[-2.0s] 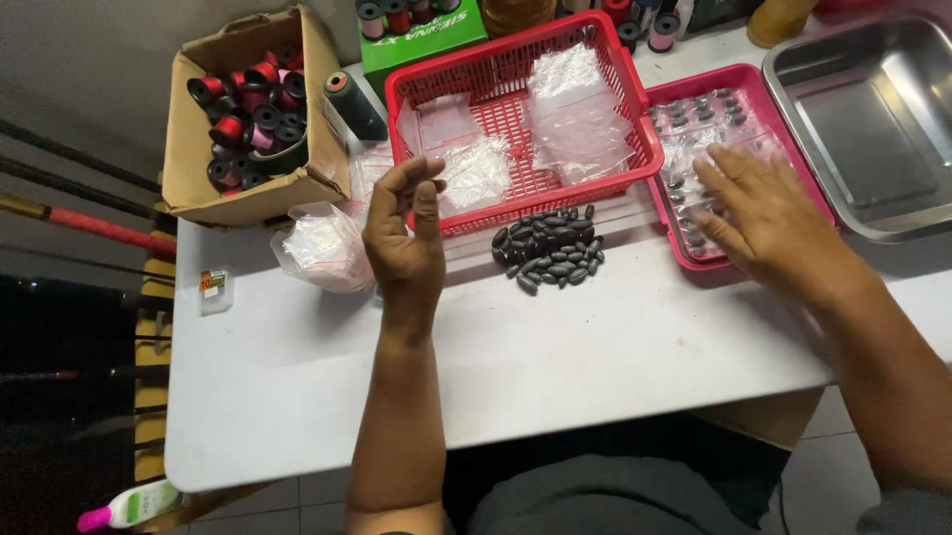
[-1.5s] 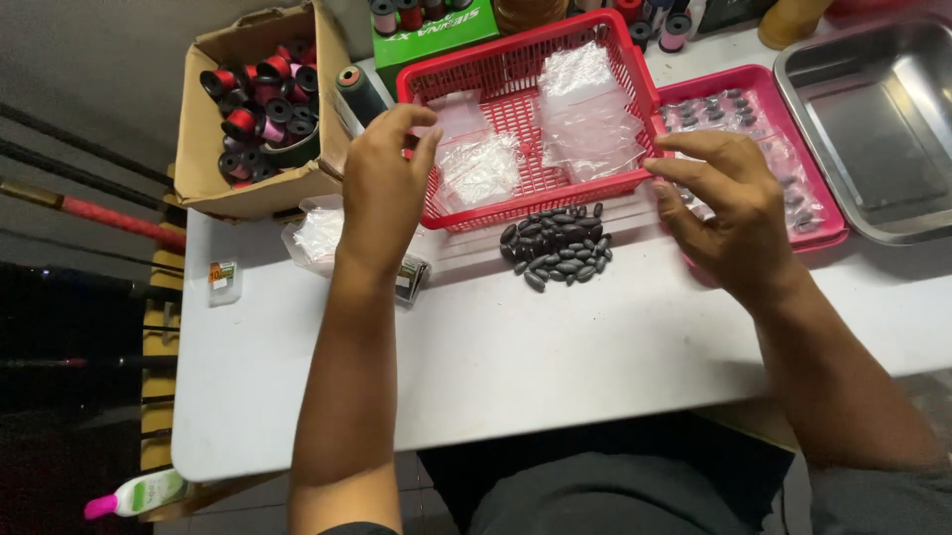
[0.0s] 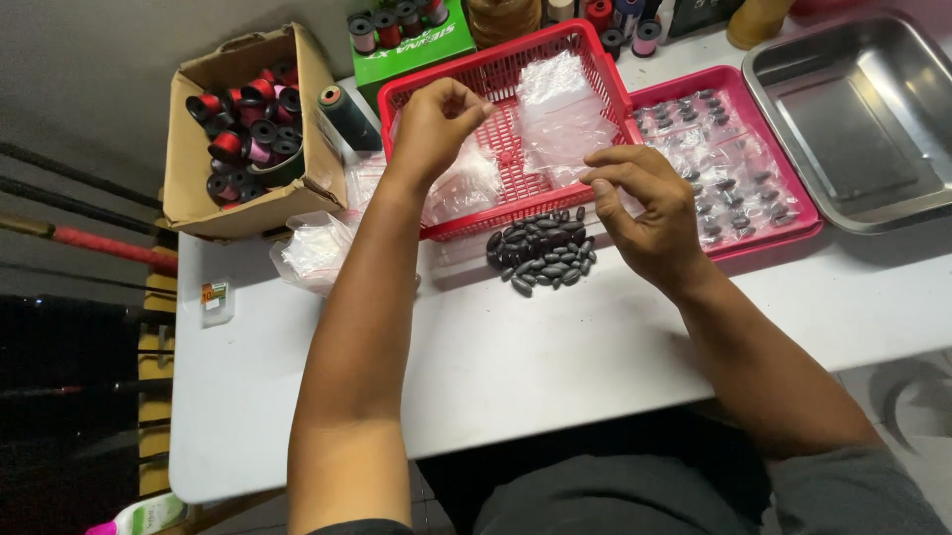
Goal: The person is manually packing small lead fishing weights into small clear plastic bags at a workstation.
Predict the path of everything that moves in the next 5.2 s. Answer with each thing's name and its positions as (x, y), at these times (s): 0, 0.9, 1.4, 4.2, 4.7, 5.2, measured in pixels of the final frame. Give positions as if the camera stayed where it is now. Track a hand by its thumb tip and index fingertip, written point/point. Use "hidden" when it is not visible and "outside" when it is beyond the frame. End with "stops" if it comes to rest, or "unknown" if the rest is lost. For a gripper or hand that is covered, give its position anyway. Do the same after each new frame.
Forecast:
small clear zip bag: (479, 122) (571, 196) (571, 207) hidden hidden hidden
left hand: (493, 108)/(479, 114) (555, 164)/(550, 164) (561, 187)/(562, 190) (519, 255)/(524, 243) (519, 255)/(524, 244) (387, 216)/(400, 207)

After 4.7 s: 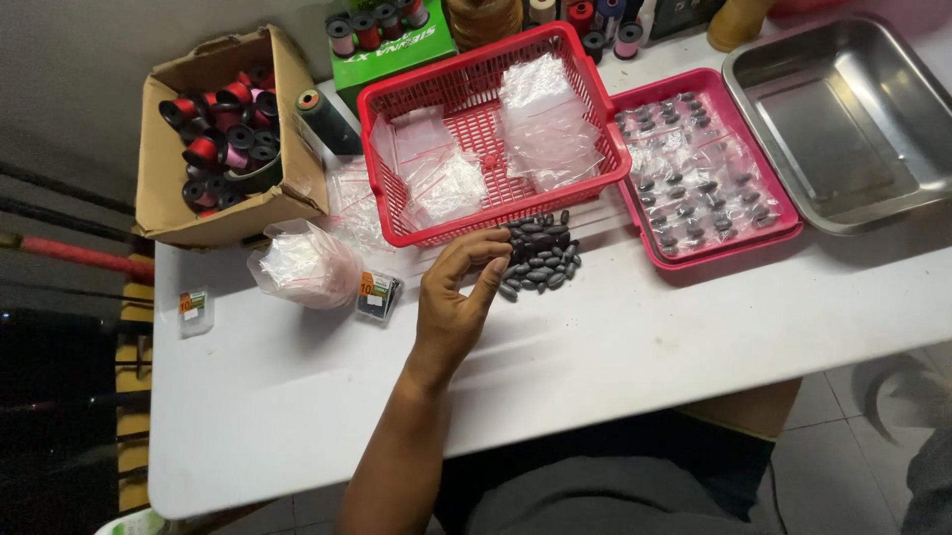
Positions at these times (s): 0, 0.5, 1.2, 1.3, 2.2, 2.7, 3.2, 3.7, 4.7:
small clear zip bag: hidden hidden (430, 156) (430, 153) (539, 192) (558, 200) (541, 220) stops
left hand: (505, 259)/(510, 247) (370, 221)/(383, 212) (423, 187)/(429, 169) (421, 179)/(428, 161) (527, 199)/(536, 136) (539, 198)/(537, 191) (520, 212)/(519, 211) (522, 209)/(524, 210) (548, 230)/(545, 200)

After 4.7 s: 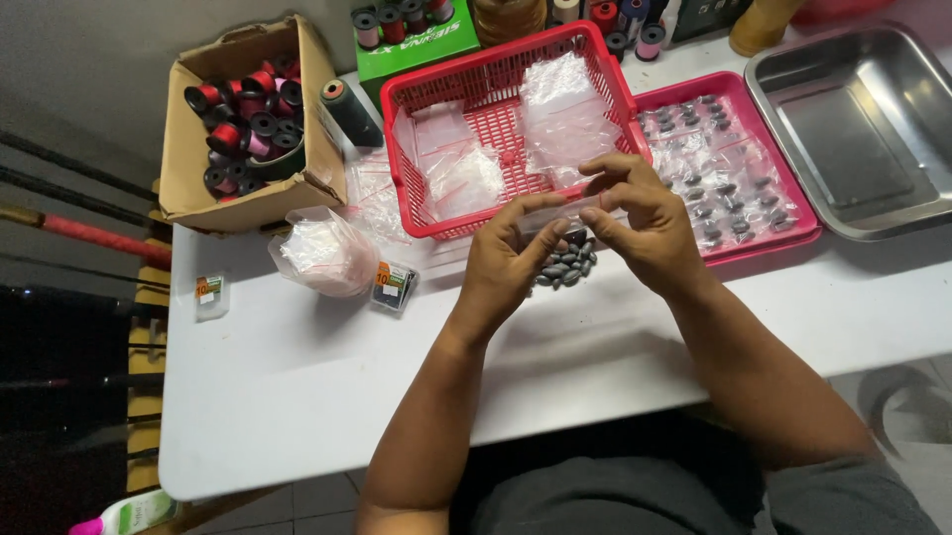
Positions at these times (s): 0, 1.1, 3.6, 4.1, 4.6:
small clear zip bag: (562, 223) (570, 221) (578, 199) (584, 181) (590, 192)
left hand: (571, 228)/(568, 198) (543, 207)/(549, 198) unknown
right hand: (578, 213)/(581, 212) (583, 215)/(545, 212) (594, 203)/(570, 191) (592, 190)/(568, 182) (596, 199)/(561, 205)

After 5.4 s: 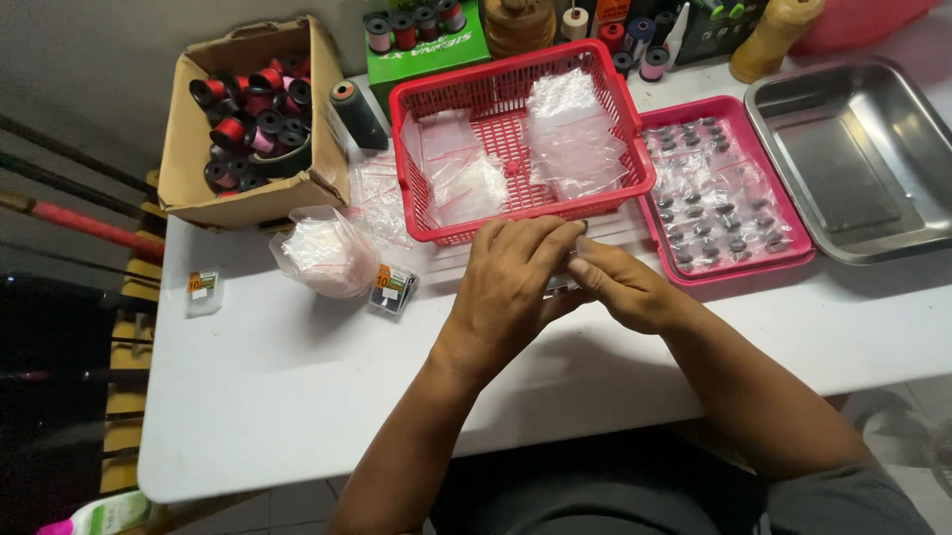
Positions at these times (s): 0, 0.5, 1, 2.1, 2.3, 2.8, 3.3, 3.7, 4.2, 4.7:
small clear zip bag: (568, 267) (556, 267) (550, 268) (498, 245) (494, 251) (503, 259) (514, 267) (554, 291) (555, 287) (574, 265)
left hand: (583, 290)/(584, 226) (577, 285)/(568, 231) (578, 284)/(562, 232) (519, 253)/(504, 210) (470, 223)/(514, 216) (462, 219)/(534, 223) (479, 223)/(549, 233) (534, 245)/(588, 267) (532, 241)/(588, 268) (598, 297)/(592, 289)
right hand: (576, 258)/(545, 277) (567, 261)/(534, 285) (555, 281)/(538, 287) (600, 263)/(596, 251) (596, 265)/(594, 255) (596, 269)/(593, 260) (598, 252)/(599, 241) (583, 252)/(577, 250) (573, 266)/(567, 259) (591, 258)/(586, 257)

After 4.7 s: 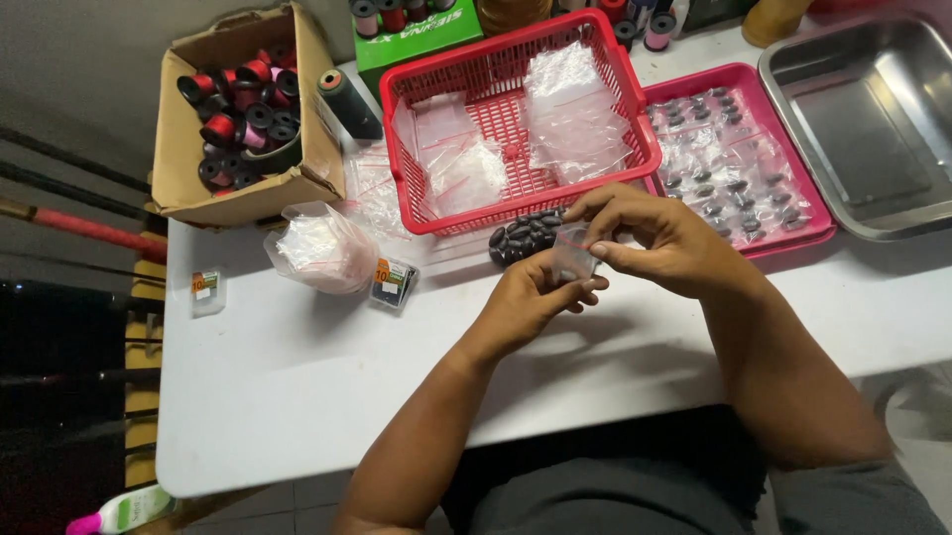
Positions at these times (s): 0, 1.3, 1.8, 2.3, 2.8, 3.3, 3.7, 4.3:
small clear zip bag: (573, 254) (549, 218) (548, 213) (551, 216) (551, 226) stops
left hand: (599, 287)/(593, 278) (545, 239)/(547, 229) (549, 238)/(549, 232) (544, 234)/(547, 233) (539, 235)/(542, 234) (533, 234)/(541, 228) (543, 243)/(548, 239) (539, 236)/(544, 238)
right hand: (589, 248)/(584, 247) (564, 223)/(559, 220) (560, 224)/(555, 222) (561, 226)/(554, 226) (568, 228)/(560, 233) (564, 234)/(552, 237) (565, 227)/(555, 233) (563, 226)/(553, 227)

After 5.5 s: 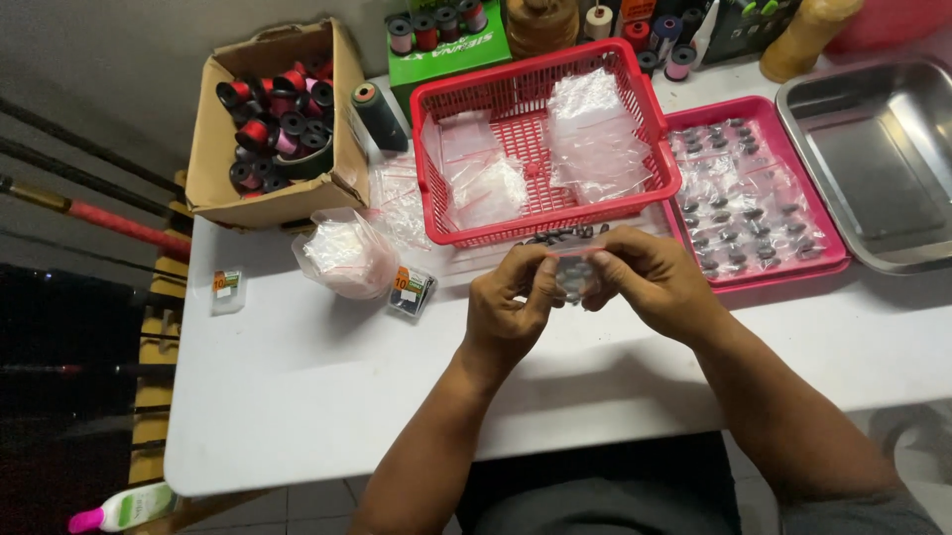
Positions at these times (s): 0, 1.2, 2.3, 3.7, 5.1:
small clear zip bag: (574, 272) (576, 269) (581, 273) (576, 248) (572, 251)
left hand: (553, 261)/(560, 265) (551, 262)/(558, 262) (555, 263)/(559, 264) (558, 261)/(547, 241) (569, 268)/(566, 246)
right hand: (592, 258)/(582, 262) (593, 251)/(587, 243) (585, 257)/(586, 252) (584, 246)/(580, 237) (594, 237)/(580, 233)

